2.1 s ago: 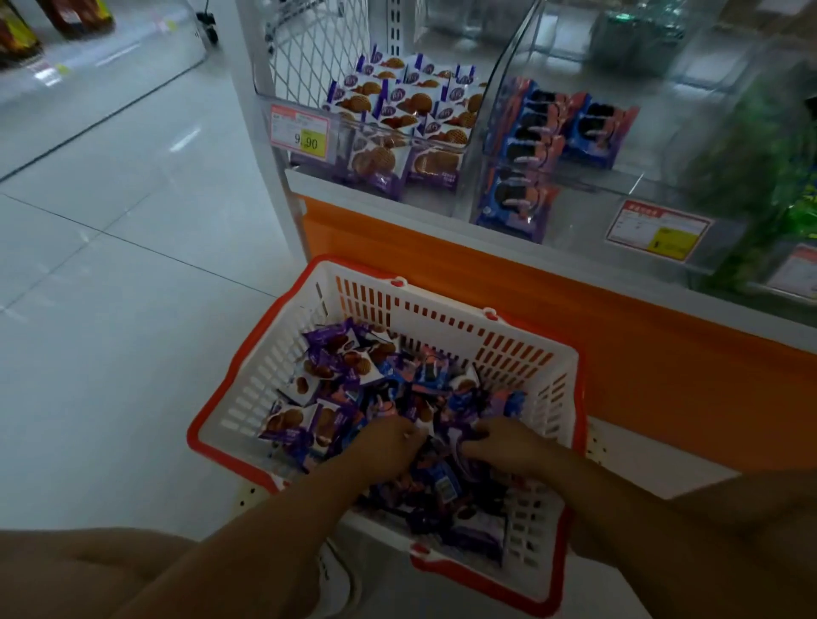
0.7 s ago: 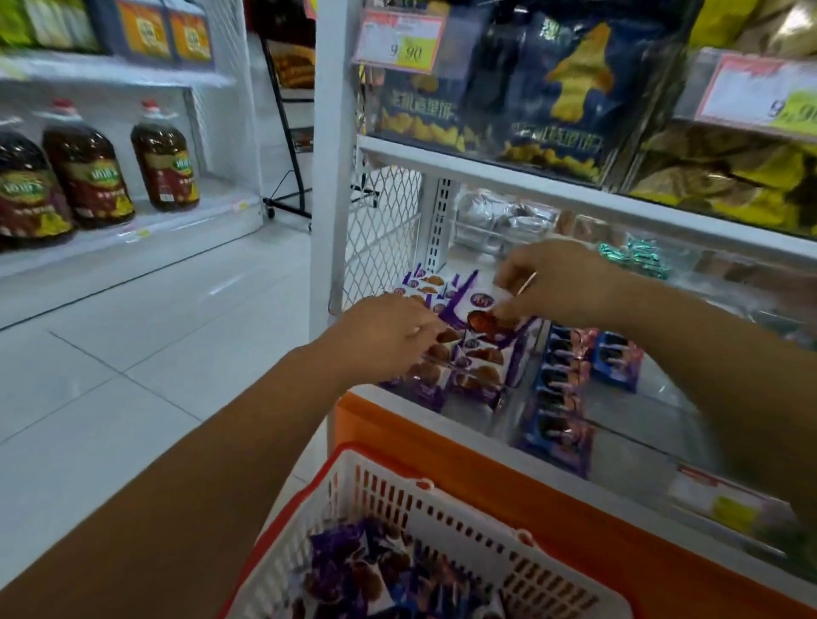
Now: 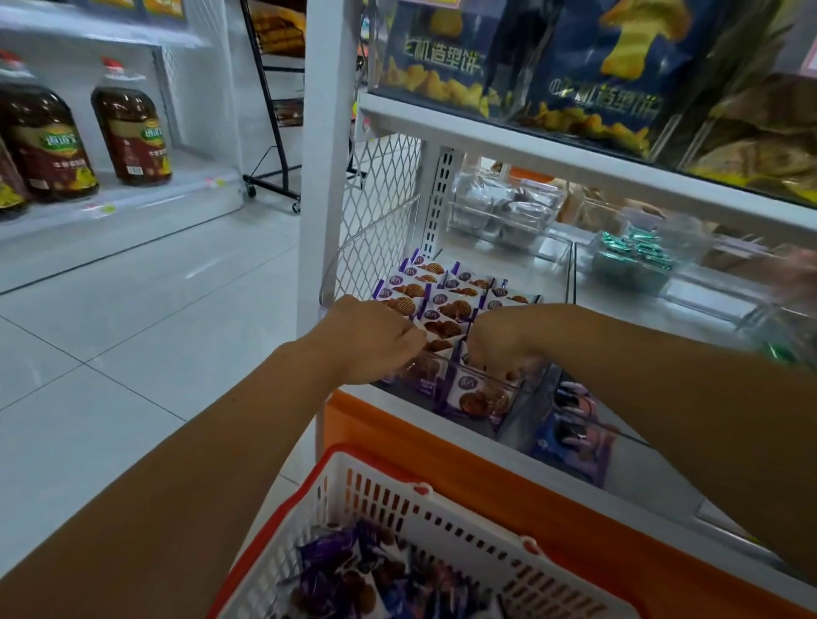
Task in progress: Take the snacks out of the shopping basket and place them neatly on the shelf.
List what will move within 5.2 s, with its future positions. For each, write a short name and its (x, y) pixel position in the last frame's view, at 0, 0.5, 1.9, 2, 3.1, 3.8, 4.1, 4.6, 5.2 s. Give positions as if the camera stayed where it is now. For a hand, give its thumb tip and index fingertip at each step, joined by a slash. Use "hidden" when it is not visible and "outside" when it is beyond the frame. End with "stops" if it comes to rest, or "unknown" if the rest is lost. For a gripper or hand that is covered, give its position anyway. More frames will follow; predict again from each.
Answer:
blue and pink cookie packet: hidden hidden outside outside (629, 376) stops
left hand: (424, 322)/(411, 349) (448, 560)/(458, 539) outside outside (579, 371)/(583, 305) outside outside outside outside
right hand: (489, 385)/(501, 373) (531, 611)/(512, 597) outside outside (621, 374)/(648, 381) outside outside outside outside

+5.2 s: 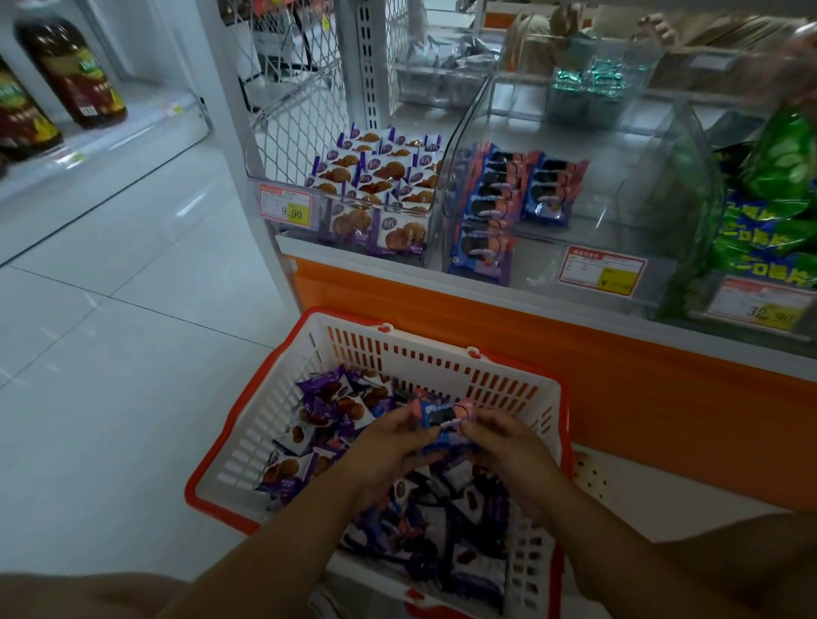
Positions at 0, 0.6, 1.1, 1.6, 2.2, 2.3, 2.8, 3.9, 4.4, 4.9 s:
blue and pink cookie packet: (446, 420) (559, 166) (545, 216) stops
blue and pink cookie packet: hidden hidden hidden hidden hidden hidden (388, 438) (584, 161) (546, 230) (542, 227)
left hand: (438, 429)/(444, 412) (459, 188)/(457, 135) (436, 200)/(434, 154) (412, 289)/(418, 259) (370, 464)/(373, 431) (365, 461)/(371, 433) (371, 410)/(377, 427) (473, 196)/(463, 145) (448, 228)/(443, 165) (406, 266)/(412, 223)
right hand: (460, 419)/(456, 412) (567, 180)/(583, 172) (546, 221)/(561, 223) (537, 194)/(544, 164) (392, 465)/(386, 431) (383, 469)/(379, 430) (400, 441)/(385, 422) (583, 177)/(603, 156) (550, 236)/(567, 228) (570, 157)/(588, 136)

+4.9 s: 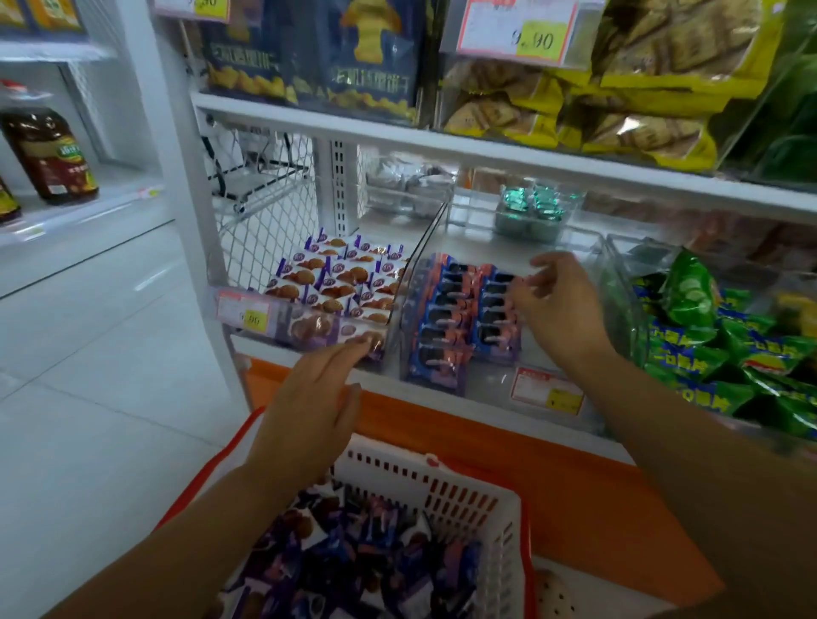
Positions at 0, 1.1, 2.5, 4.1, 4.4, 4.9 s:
blue and pink cookie packet: hidden (410, 581) (416, 514) (489, 358) stops
left hand: (360, 382)/(368, 338) (368, 607)/(371, 556) (400, 527)/(399, 490) (340, 567)/(351, 527) (341, 593)/(352, 554) (380, 532)/(381, 536)
right hand: (514, 287)/(528, 269) (418, 580)/(424, 591) (419, 521)/(422, 505) (426, 544)/(410, 510) (422, 586)/(409, 540) (394, 575)/(391, 549)

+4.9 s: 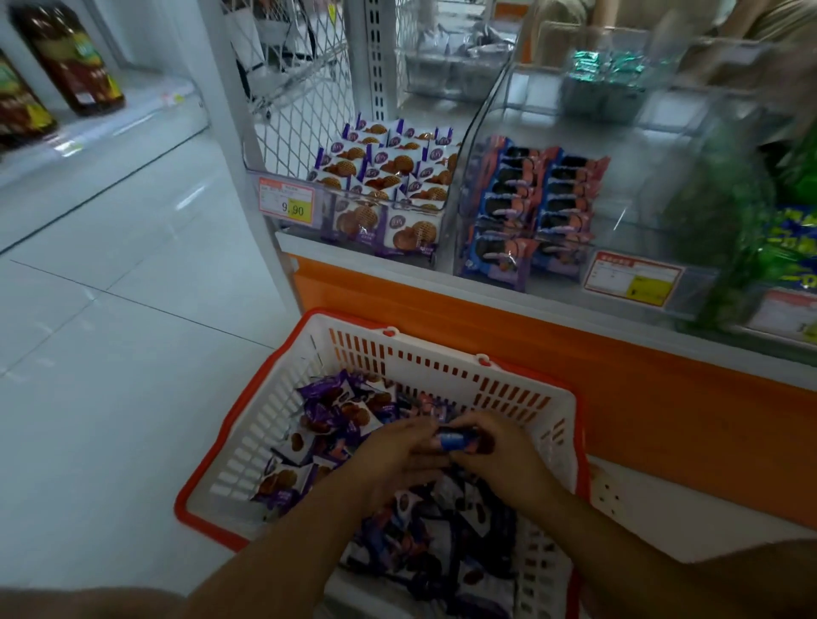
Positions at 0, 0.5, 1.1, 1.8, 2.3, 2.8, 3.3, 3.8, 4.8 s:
blue and pink cookie packet: (458, 439) (465, 426) (456, 407) (583, 241) (559, 271) stops
purple and white cookie packet: hidden hidden hidden hidden hidden hidden hidden (415, 436) (412, 343)
left hand: (436, 418)/(435, 423) (450, 419)/(447, 410) (449, 408)/(453, 399) (463, 239)/(443, 172) (451, 260)/(437, 194) (403, 413)/(411, 382) (375, 479)/(381, 436) (407, 413)/(413, 422) (398, 369)/(398, 320)
right hand: (450, 455)/(446, 433) (467, 418)/(464, 405) (465, 415)/(464, 396) (596, 243)/(592, 229) (573, 257)/(557, 250) (474, 395)/(457, 388) (402, 467)/(407, 426) (396, 448)/(407, 407) (412, 352)/(428, 323)

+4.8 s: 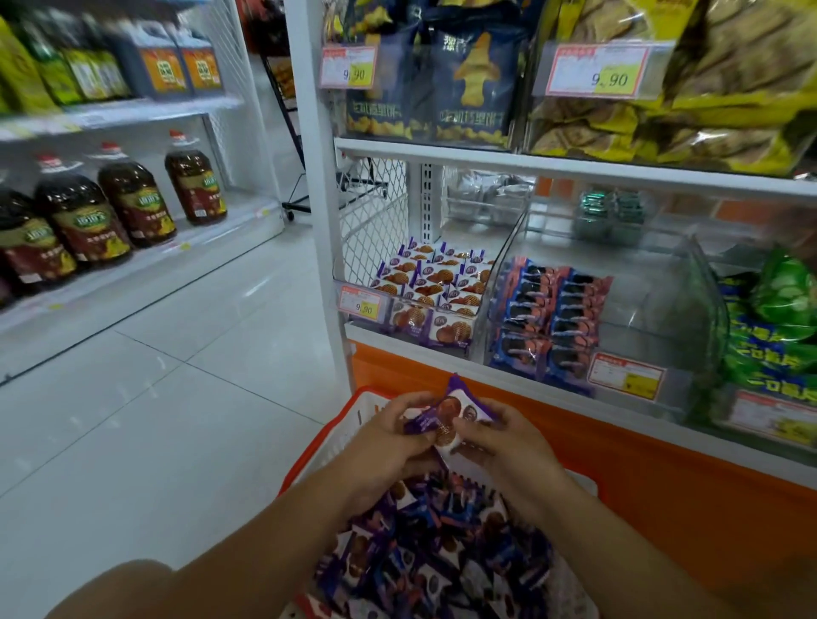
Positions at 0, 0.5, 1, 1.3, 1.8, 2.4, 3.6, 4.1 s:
purple and white cookie packet: (451, 415) (423, 348) (432, 225) (415, 237) stops
purple and white cookie packet: hidden hidden hidden hidden hidden hidden (448, 497) (423, 381)
left hand: (440, 434)/(440, 396) (412, 346)/(419, 340) (369, 294)/(362, 259) (366, 287)/(366, 258) (375, 303)/(372, 269) (403, 532)/(407, 513) (432, 494)/(442, 486) (402, 373)/(415, 361)
right hand: (451, 421)/(463, 400) (429, 351)/(437, 334) (425, 221)/(437, 210) (417, 231)/(424, 222) (406, 216)/(416, 193) (450, 525)/(445, 498) (456, 493)/(457, 483) (423, 382)/(429, 365)

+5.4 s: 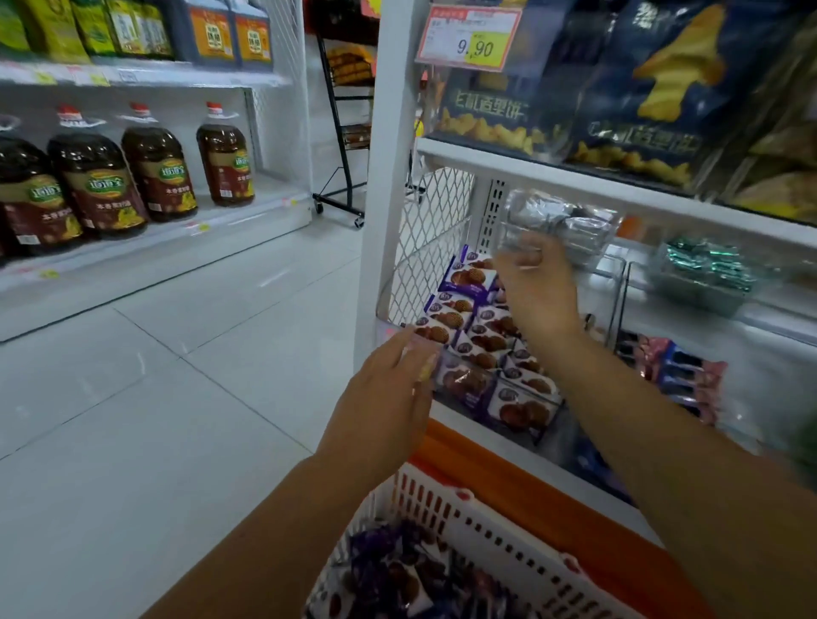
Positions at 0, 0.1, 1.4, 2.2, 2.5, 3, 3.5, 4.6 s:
purple and white cookie packet: hidden hidden outside (467, 572) (472, 417) (458, 287) stops
left hand: (437, 376)/(442, 332) (442, 420)/(452, 382) outside (454, 566)/(457, 556) (447, 410)/(445, 399) (402, 369)/(404, 308) (400, 376)/(400, 318) outside
right hand: (499, 259)/(517, 245) (519, 319)/(521, 302) outside (476, 590)/(477, 556) (472, 439)/(485, 423) (458, 292)/(483, 278) (476, 270)/(489, 244) outside

